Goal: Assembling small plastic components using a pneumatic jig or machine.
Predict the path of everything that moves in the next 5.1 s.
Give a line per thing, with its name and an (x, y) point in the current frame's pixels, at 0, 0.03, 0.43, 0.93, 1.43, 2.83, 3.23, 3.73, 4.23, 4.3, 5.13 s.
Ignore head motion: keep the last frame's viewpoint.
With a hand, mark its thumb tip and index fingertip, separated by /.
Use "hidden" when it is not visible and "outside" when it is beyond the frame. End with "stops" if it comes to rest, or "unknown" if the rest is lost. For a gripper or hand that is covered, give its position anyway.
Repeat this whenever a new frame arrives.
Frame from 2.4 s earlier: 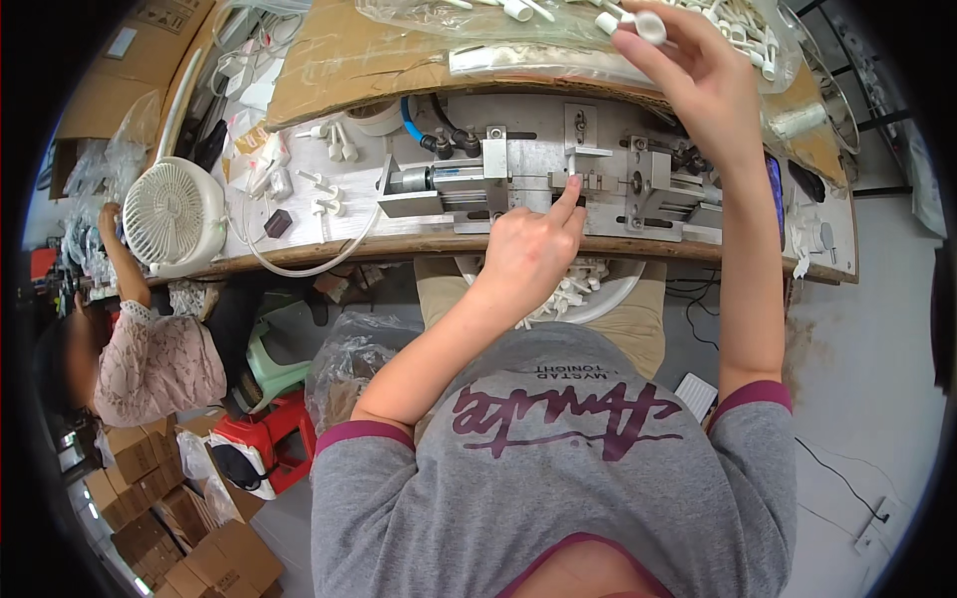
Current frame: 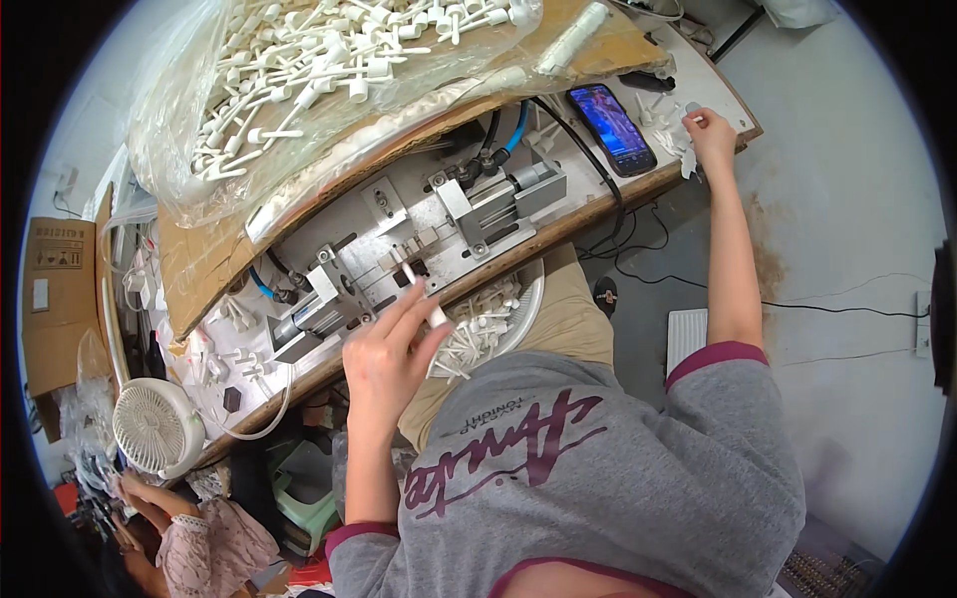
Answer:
white plastic stem with cap: hidden hidden hidden hidden hidden (402, 252) (405, 274) hidden hidden hidden hidden
white plastic stem with cap: hidden hidden hidden hidden hidden hidden hidden (381, 224) (403, 279) (408, 272) (406, 254)
left hand: (442, 332)/(427, 297) (449, 340)/(433, 300) (371, 328)/(337, 280) (260, 157)/(246, 120) (307, 117)/(295, 113) (431, 299)/(421, 278) (429, 283)/(395, 241) (401, 260)/(387, 231) (423, 307)/(409, 288) (427, 305)/(416, 287) (431, 298)/(420, 280)
right hand: (683, 120)/(687, 119) (681, 120)/(685, 118) (647, 121)/(644, 115) (562, 91)/(549, 56) (370, 67)/(356, 19) (332, 19)/(341, 8) (372, 18)/(383, 12) (418, 228)/(416, 210) (643, 128)/(643, 124) (642, 122)/(642, 115) (377, 106)/(389, 79)

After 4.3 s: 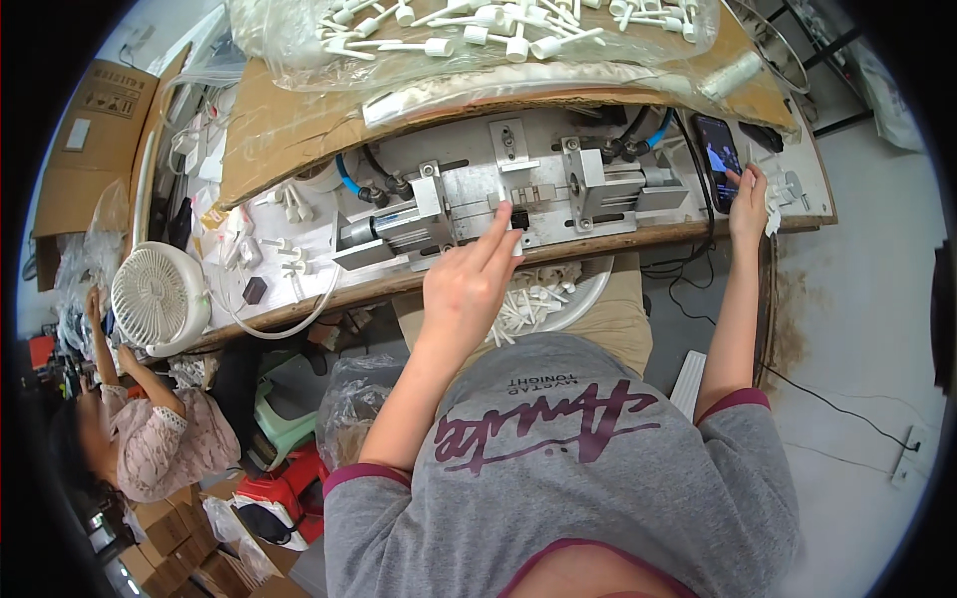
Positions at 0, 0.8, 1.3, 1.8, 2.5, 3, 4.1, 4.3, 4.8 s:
white plastic stem with cap: hidden (536, 45) (517, 203) (503, 192) hidden hidden hidden hidden hidden
white plastic stem with cap: (423, 48) (423, 48) (423, 48) (427, 50) (506, 195) (504, 193) hidden hidden hidden
white plastic stem with cap: hidden hidden hidden hidden (490, 39) (518, 122) (506, 189) (505, 244) hidden
left hand: (514, 258)/(512, 236) (518, 252)/(515, 231) (471, 179)/(457, 149) (453, 58)/(434, 41) (521, 254)/(518, 230) (518, 255)/(517, 229) (520, 32)/(481, 21) (511, 33)/(475, 16) (515, 256)/(513, 220)
right hand: (747, 170)/(747, 164) (548, 50)/(567, 32) (546, 267)/(532, 242) (527, 254)/(518, 233) (503, 52)/(513, 35) (517, 164)/(526, 135) (513, 257)/(516, 233) (506, 236)/(509, 208) (486, 34)/(511, 9)

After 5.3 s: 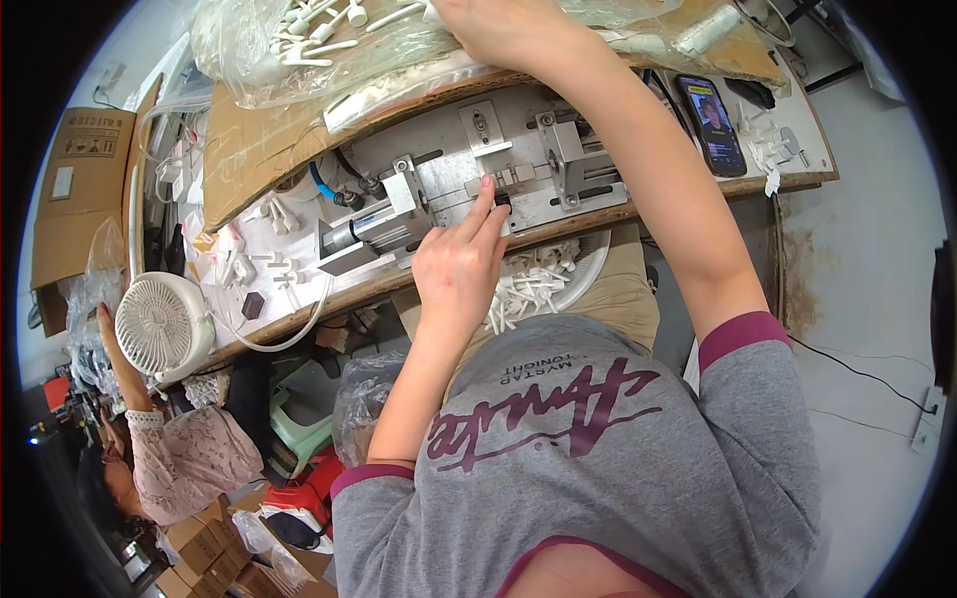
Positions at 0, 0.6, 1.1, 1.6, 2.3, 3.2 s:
white plastic stem with cap: hidden (470, 167) (485, 185) (486, 196) hidden hidden
white plastic stem with cap: hidden (511, 230) (578, 165) (546, 222) (488, 185) hidden
white plastic stem with cap: hidden (494, 226) (601, 174) (565, 203) (577, 180) (531, 223)
left hand: (503, 238)/(499, 215) (475, 210)/(452, 166) (505, 247)/(499, 225) (540, 261)/(530, 223) (505, 241)/(501, 214) outside
right hand: (458, 17)/(456, 11) (494, 193)/(462, 161) (558, 169)/(556, 164) (533, 191)/(538, 205) (579, 187)/(564, 155) (525, 259)/(535, 228)

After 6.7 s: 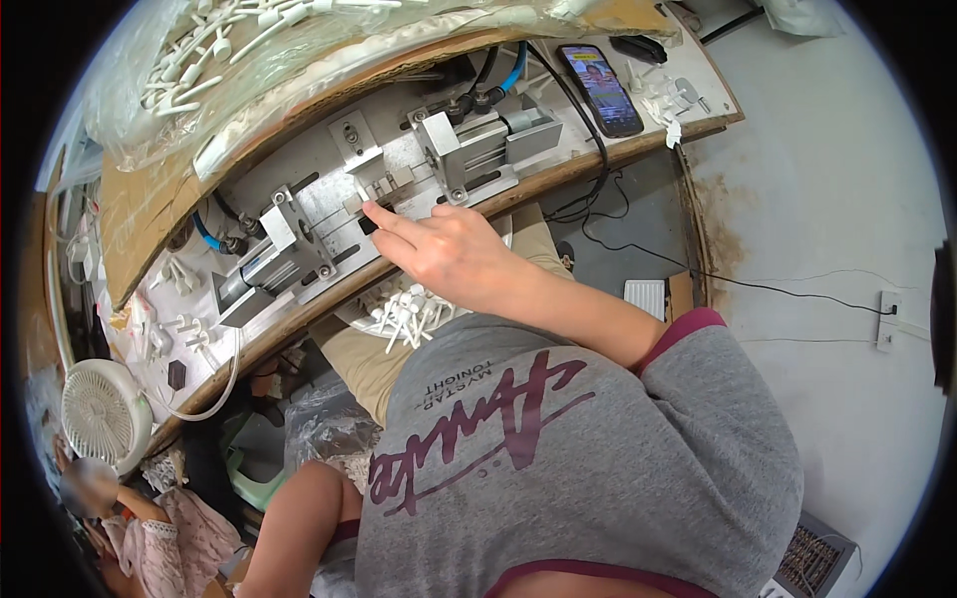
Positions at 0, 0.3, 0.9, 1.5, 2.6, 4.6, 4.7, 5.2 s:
white plastic stem with cap: (365, 197) (385, 280) hidden hidden hidden hidden hidden hidden
white plastic stem with cap: hidden hidden hidden hidden hidden (314, 192) (315, 200) (371, 206)
white plastic stem with cap: hidden hidden hidden hidden hidden (334, 141) (334, 141) (397, 158)
white plastic stem with cap: hidden hidden hidden hidden hidden (422, 230) (430, 223) (474, 213)
right hand: (407, 253)/(394, 241) (423, 326)/(409, 310) (470, 303)/(429, 277) (446, 289)/(432, 251) outside (360, 192)/(338, 161) (367, 185)/(346, 153) (406, 172)/(391, 138)

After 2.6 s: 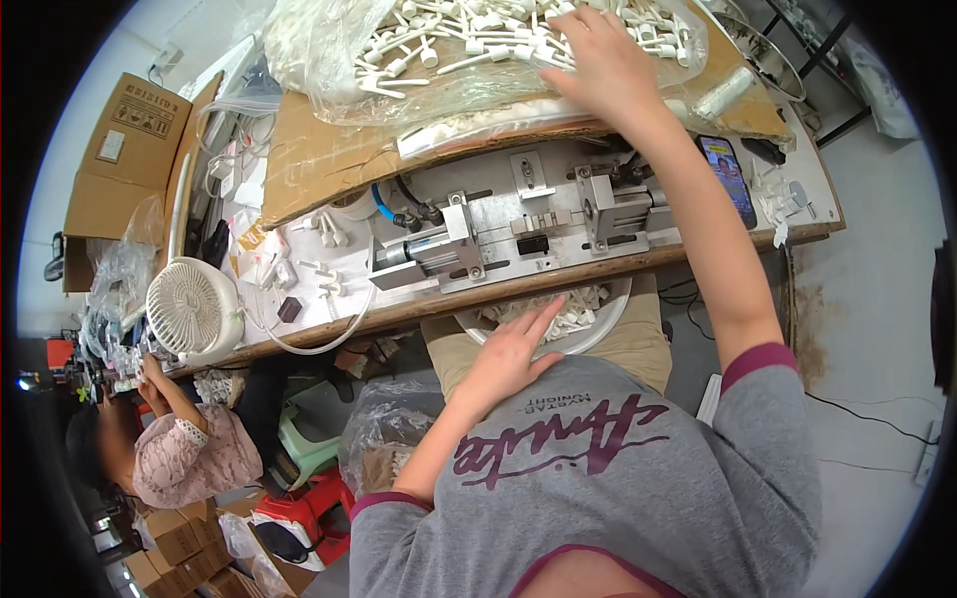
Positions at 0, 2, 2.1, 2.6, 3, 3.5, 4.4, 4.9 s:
white plastic stem with cap: hidden (504, 206) (499, 212) (527, 234) (529, 229) hidden hidden hidden
white plastic stem with cap: hidden (531, 173) (531, 173) (571, 202) (563, 218) (568, 230) (526, 228) (527, 224)
white plastic stem with cap: hidden (578, 261) (585, 258) (618, 261) (610, 274) (617, 291) (635, 298) (614, 307)
left hand: (558, 359)/(562, 297) (515, 247)/(498, 207) (517, 256)/(501, 218) (543, 282)/(541, 262) (540, 278)/(537, 254) (552, 279)/(537, 246) (534, 281)/(538, 260) (553, 295)/(546, 257)
right hand: (553, 58)/(558, 26) (538, 218)/(532, 189) (544, 214)/(539, 186) (573, 215)/(573, 186) (562, 231)/(561, 199) (568, 253)/(572, 230) (576, 264)/(581, 244) (581, 247)/(584, 225)

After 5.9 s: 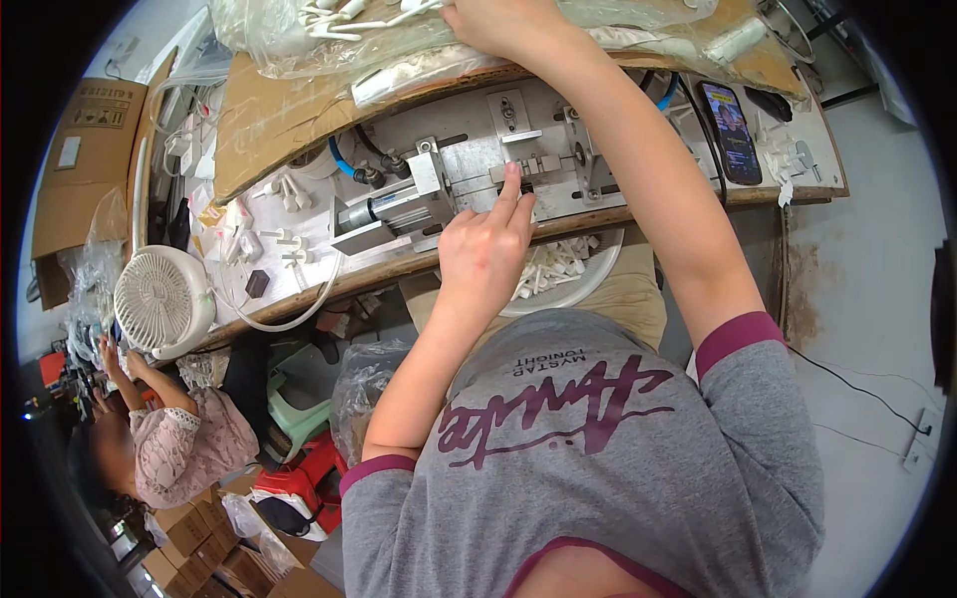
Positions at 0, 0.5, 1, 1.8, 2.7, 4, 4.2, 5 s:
white plastic stem with cap: hidden hidden hidden (501, 206) (508, 164) hidden hidden hidden
white plastic stem with cap: hidden hidden hidden (563, 94) (544, 162) (512, 183) hidden hidden
white plastic stem with cap: hidden hidden hidden (614, 116) (588, 168) (548, 202) (544, 191) hidden
white plastic stem with cap: hidden hidden hidden (581, 134) (559, 194) (592, 301) (591, 301) (573, 166)
left hand: (524, 227)/(523, 200) (524, 228)/(522, 203) (528, 216)/(503, 159) (514, 245)/(509, 208) (556, 233)/(538, 174) (557, 252)/(557, 213) (546, 250)/(548, 222) (547, 244)/(539, 182)
right hand: (452, 7)/outside (470, 14)/(458, 3) outside (601, 133)/(575, 116) (585, 189)/(554, 172) (557, 234)/(562, 221) (557, 238)/(552, 216) (588, 188)/(590, 141)

